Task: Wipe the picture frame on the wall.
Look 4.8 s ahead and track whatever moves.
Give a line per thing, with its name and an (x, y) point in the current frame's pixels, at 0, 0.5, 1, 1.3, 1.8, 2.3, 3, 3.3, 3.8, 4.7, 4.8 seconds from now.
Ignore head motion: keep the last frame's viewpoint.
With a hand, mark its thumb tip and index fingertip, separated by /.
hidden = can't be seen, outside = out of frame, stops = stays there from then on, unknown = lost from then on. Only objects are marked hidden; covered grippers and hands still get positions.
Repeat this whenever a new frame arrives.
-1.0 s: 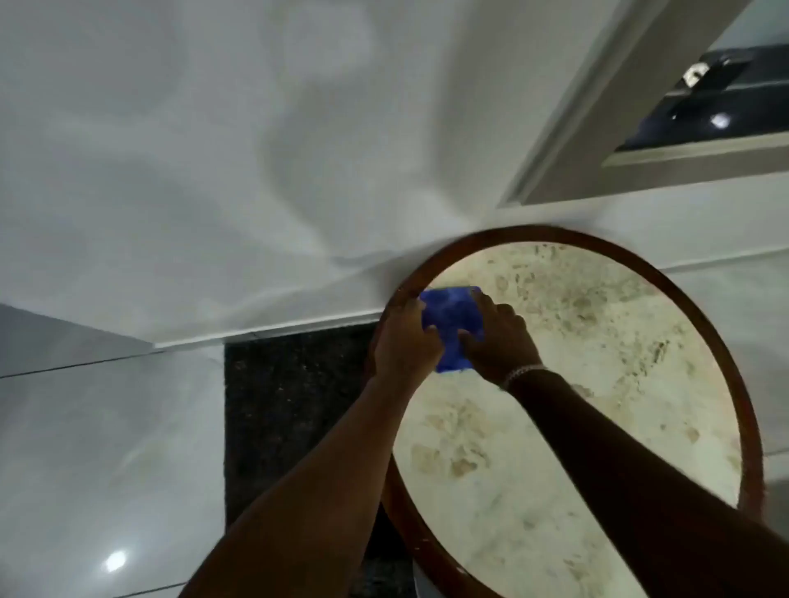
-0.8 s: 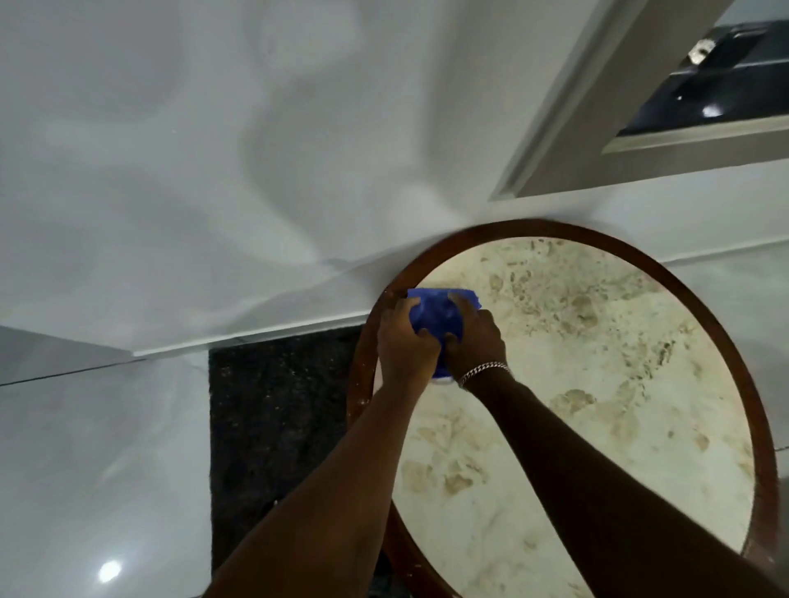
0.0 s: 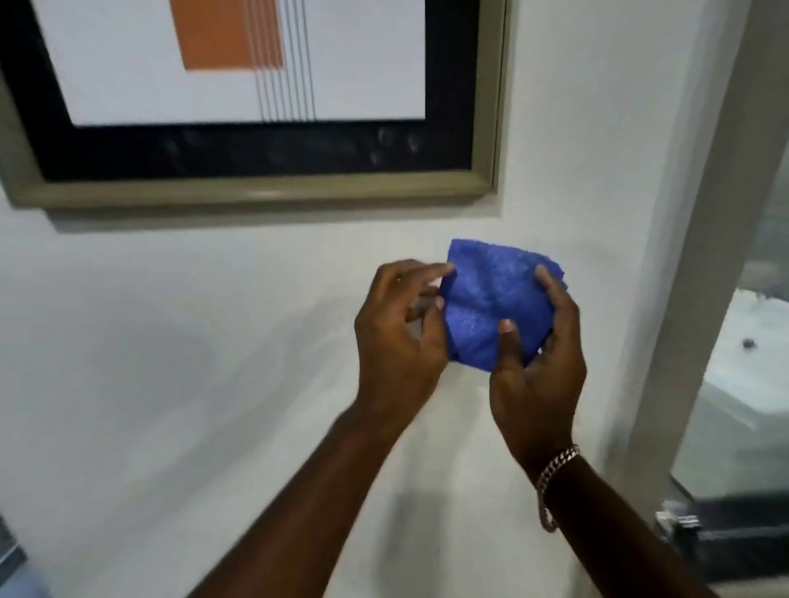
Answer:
blue cloth: (497, 303) (472, 164) (404, 185) (386, 182) (352, 181) (324, 175) (246, 165) (196, 170) (253, 189) (311, 169) (222, 168)
left hand: (431, 301)/(441, 271) (289, 38)/outside (289, 37)/outside (290, 41)/outside (273, 53)/outside (239, 55)/outside (174, 42)/outside (169, 34)/outside (166, 32)/outside outside outside
right hand: (509, 319)/(539, 277) (459, 167)/(466, 110) (357, 197)/(386, 152) (348, 186)/(378, 146) (313, 181)/(343, 143) (283, 181)/(312, 148) (209, 165)/(238, 139) (150, 174)/(177, 145) (217, 185)/(246, 166) (274, 156)/(296, 146) (193, 158)/(210, 146)

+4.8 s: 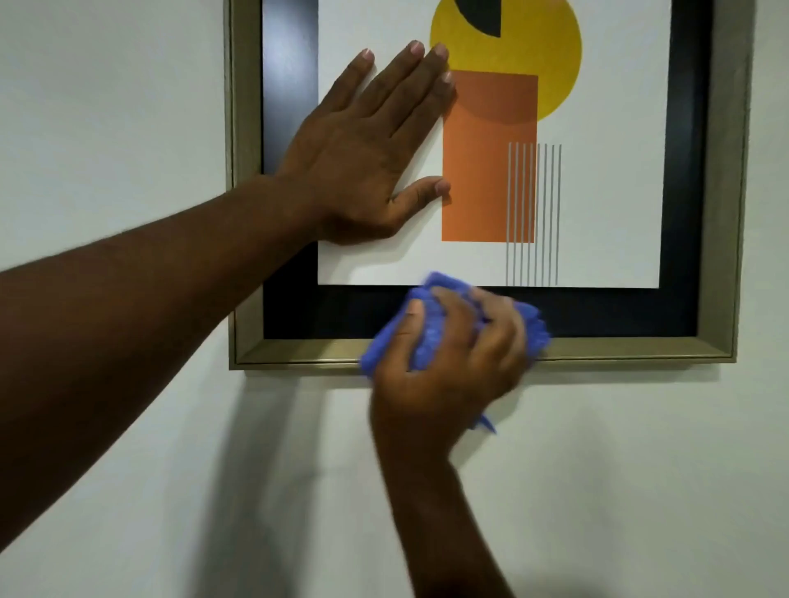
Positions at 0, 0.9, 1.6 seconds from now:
blue cloth: (454, 327) (583, 365) outside
left hand: (444, 178)/(445, 65) (552, 334)/(483, 253) outside
right hand: (424, 315)/(440, 304) (586, 373)/(582, 300) outside

